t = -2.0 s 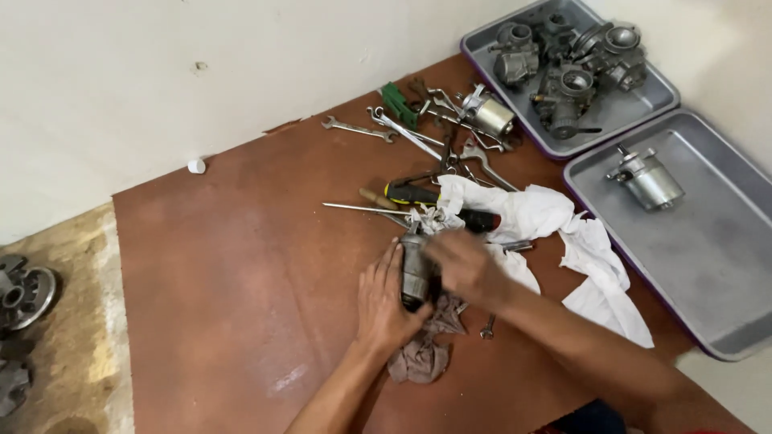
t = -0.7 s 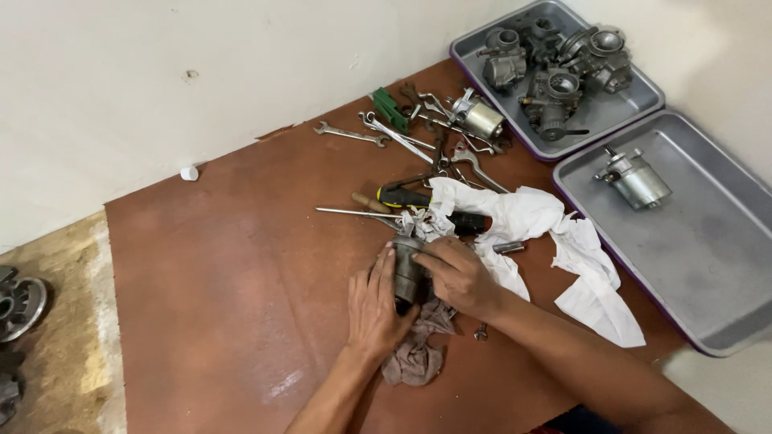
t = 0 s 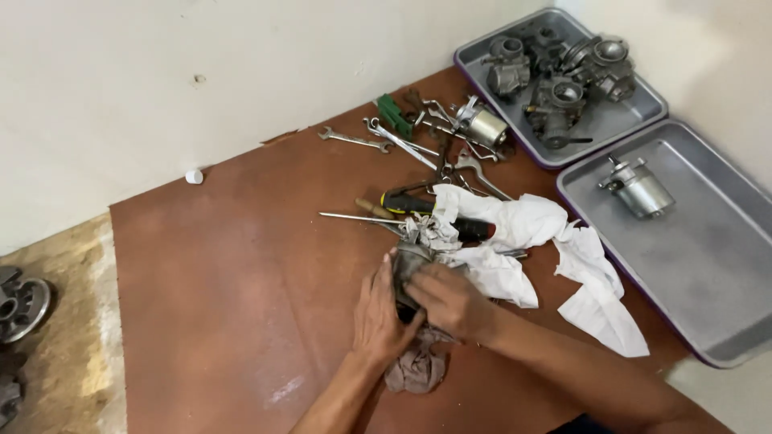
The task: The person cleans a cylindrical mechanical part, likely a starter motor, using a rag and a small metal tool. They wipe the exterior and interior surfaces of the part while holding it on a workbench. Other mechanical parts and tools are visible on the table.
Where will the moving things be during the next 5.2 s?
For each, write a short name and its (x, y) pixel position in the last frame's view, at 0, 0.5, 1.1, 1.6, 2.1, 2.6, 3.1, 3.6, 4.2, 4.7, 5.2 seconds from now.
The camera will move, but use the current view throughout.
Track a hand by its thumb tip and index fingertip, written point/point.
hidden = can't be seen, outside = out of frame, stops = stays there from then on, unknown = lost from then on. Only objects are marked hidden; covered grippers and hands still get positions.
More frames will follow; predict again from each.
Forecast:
grey cylindrical starter motor with black end cap: (409, 280) (406, 278) (405, 279) (407, 281) (402, 276) (402, 278) (406, 279) (405, 280) (406, 281) (405, 280) (380, 266)
left hand: (420, 307)/(389, 260) (412, 304)/(386, 261) (419, 309)/(383, 257) (423, 307)/(381, 261) (411, 303)/(389, 262) (420, 306)/(373, 257) (416, 301)/(384, 262) (416, 305)/(388, 262) (414, 303)/(388, 262) (414, 302)/(386, 259) (397, 287)/(330, 239)
right hand: (412, 292)/(406, 282) (402, 292)/(403, 293) (418, 265)/(414, 260) (411, 284)/(410, 281) (424, 267)/(410, 257) (406, 294)/(397, 286) (410, 292)/(395, 287) (404, 286)/(401, 281) (406, 270)/(404, 263) (403, 277)/(403, 280) (464, 282)/(443, 280)

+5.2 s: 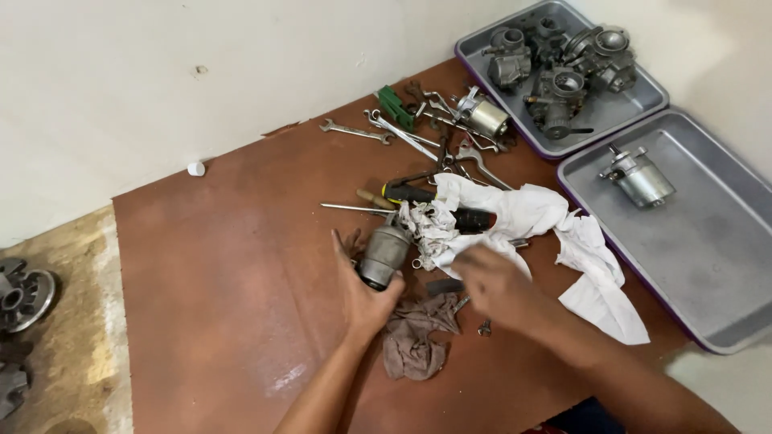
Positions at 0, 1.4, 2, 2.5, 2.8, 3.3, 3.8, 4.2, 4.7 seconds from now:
grey cylindrical starter motor with black end cap: (385, 254) (384, 262) (386, 262) (385, 264) (388, 258) (389, 256) (385, 263) (396, 268) (397, 263)
small crumpled dirty tissue: (427, 222) (377, 230) (392, 229) (393, 230) (401, 223) (401, 220) (398, 241) (403, 234) (407, 219)
left hand: (402, 276)/(336, 229) (404, 282)/(343, 230) (406, 283)/(348, 225) (405, 283)/(346, 228) (405, 284)/(345, 226) (406, 283)/(347, 225) (405, 284)/(346, 225) (409, 293)/(361, 232) (416, 296)/(364, 234)
right hand: (467, 269)/(446, 268) (383, 236)/(373, 226) (412, 240)/(395, 227) (412, 253)/(389, 242) (420, 238)/(402, 230) (419, 235)/(403, 223) (403, 263)/(389, 252) (411, 239)/(403, 232) (415, 241)/(407, 231)

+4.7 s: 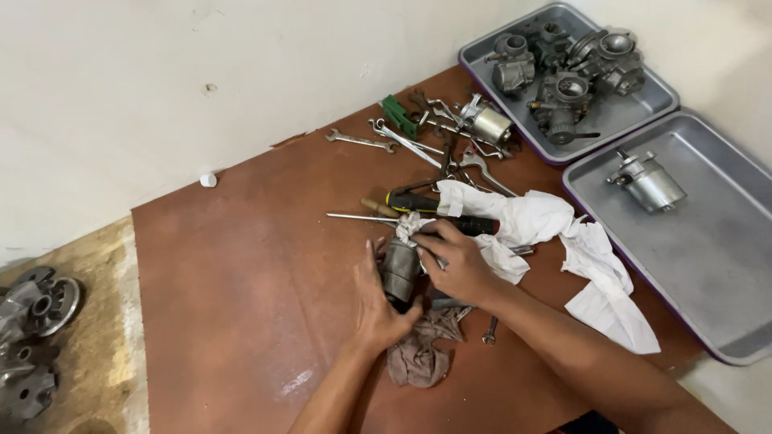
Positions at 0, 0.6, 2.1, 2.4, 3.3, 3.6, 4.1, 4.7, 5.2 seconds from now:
grey cylindrical starter motor with black end cap: (401, 270) (398, 267) (394, 267) (393, 267) (389, 270) (389, 270) (383, 267) (382, 265) (382, 260)
small dark piece of sandpaper: (444, 301) (444, 301) (445, 303) (441, 307) (414, 255) (409, 259) (401, 265) (406, 272) (406, 274)
left hand: (420, 303)/(367, 241) (411, 298)/(356, 242) (400, 302)/(369, 238) (400, 303)/(368, 238) (401, 304)/(354, 235) (401, 303)/(354, 235) (399, 298)/(346, 234) (396, 295)/(345, 232) (394, 292)/(345, 229)
right hand: (418, 248)/(410, 238) (425, 240)/(414, 232) (463, 301)/(459, 297) (455, 320)/(451, 306) (409, 259)/(405, 251) (407, 258)/(400, 257) (394, 263)/(387, 260) (394, 273)/(389, 267) (395, 272)/(392, 265)

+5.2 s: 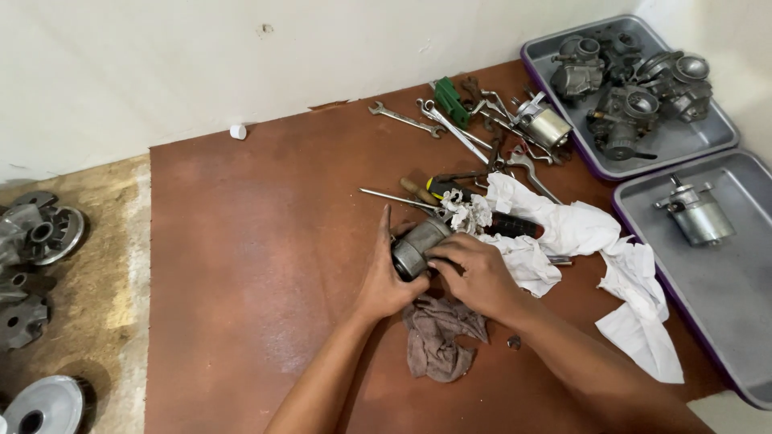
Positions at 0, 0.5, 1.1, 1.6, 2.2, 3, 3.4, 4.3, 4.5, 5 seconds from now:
small crumpled dirty tissue: (466, 211) (466, 211) (466, 211) (466, 211) (466, 211) (466, 211) (462, 216) (427, 228) (406, 235) (431, 230)
right hand: (432, 260)/(430, 252) (434, 260)/(434, 251) (429, 253)/(430, 251) (426, 254)/(427, 252) (431, 257)/(433, 254) (471, 249)/(474, 207) (462, 240)/(470, 209) (441, 239)/(431, 227) (425, 263)/(400, 254) (428, 246)/(424, 243)

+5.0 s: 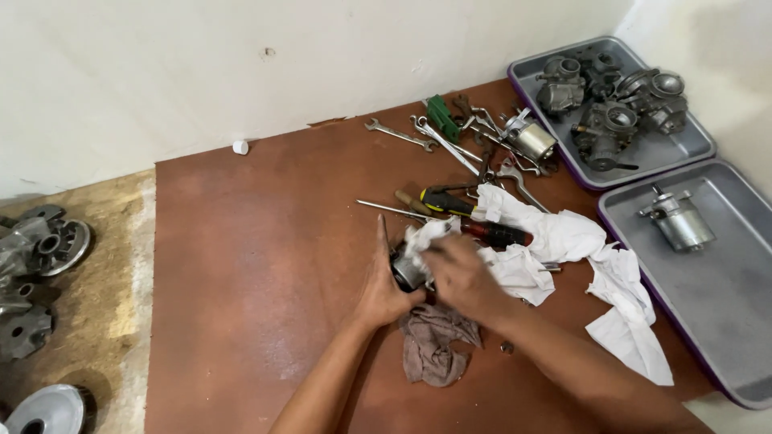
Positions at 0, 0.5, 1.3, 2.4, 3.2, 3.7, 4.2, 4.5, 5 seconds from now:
grey cylindrical starter motor with black end cap: (411, 265) (412, 266) (408, 264) (393, 252) (398, 245) (386, 241) (379, 231) (377, 231) (382, 241)
small crumpled dirty tissue: (426, 240) (427, 237) (427, 244) (407, 234) (429, 227) (427, 223) (409, 202) (401, 195) (399, 202)
left hand: (424, 293)/(381, 219) (431, 295)/(374, 219) (422, 293)/(373, 217) (386, 252)/(372, 228) (428, 279)/(371, 223) (410, 266)/(370, 246) (398, 244)/(357, 234) (403, 251)/(362, 239) (405, 266)/(368, 231)
right hand: (424, 255)/(419, 253) (432, 243)/(428, 241) (423, 265)/(420, 266) (408, 249)/(400, 248) (431, 224)/(426, 219) (429, 227)/(424, 220) (410, 214)/(409, 208) (406, 207)/(398, 203) (410, 210)/(401, 208)

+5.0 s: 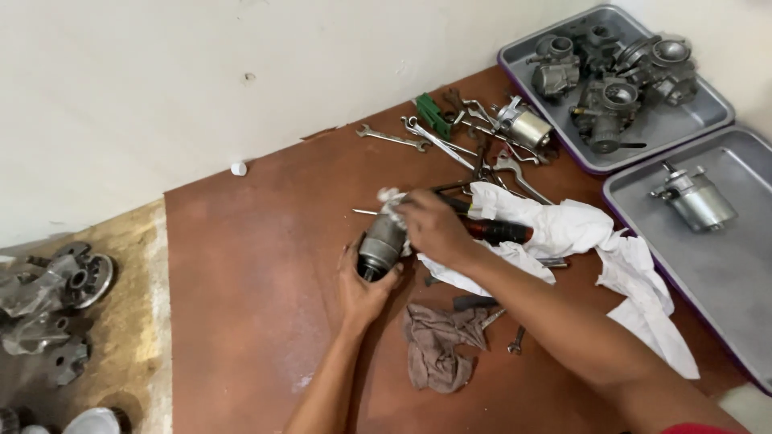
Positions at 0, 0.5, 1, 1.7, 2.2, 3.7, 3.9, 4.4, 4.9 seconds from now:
grey cylindrical starter motor with black end cap: (381, 245) (393, 247) (390, 263) (393, 250) (395, 249) (393, 249) (393, 250) (398, 251) (402, 246)
small dark piece of sandpaper: (431, 280) (431, 280) (431, 280) (431, 280) (471, 240) (421, 257) (421, 244) hidden hidden
small crumpled dirty tissue: (393, 205) (417, 208) (400, 233) (436, 223) stops
white paper towel sheet: (509, 264) (509, 264) (509, 264) (509, 264) (493, 282) (479, 232) stops
left hand: (405, 268)/(366, 235) (398, 281)/(373, 228) (407, 284)/(378, 232) stops
right hand: (405, 211)/(396, 210) (423, 217)/(419, 212) (394, 249)/(392, 248) (446, 238)/(446, 234) (462, 255)/(457, 247) (412, 251)/(400, 236) (419, 246)/(401, 234) (425, 255)/(407, 231) (414, 270)/(394, 251)

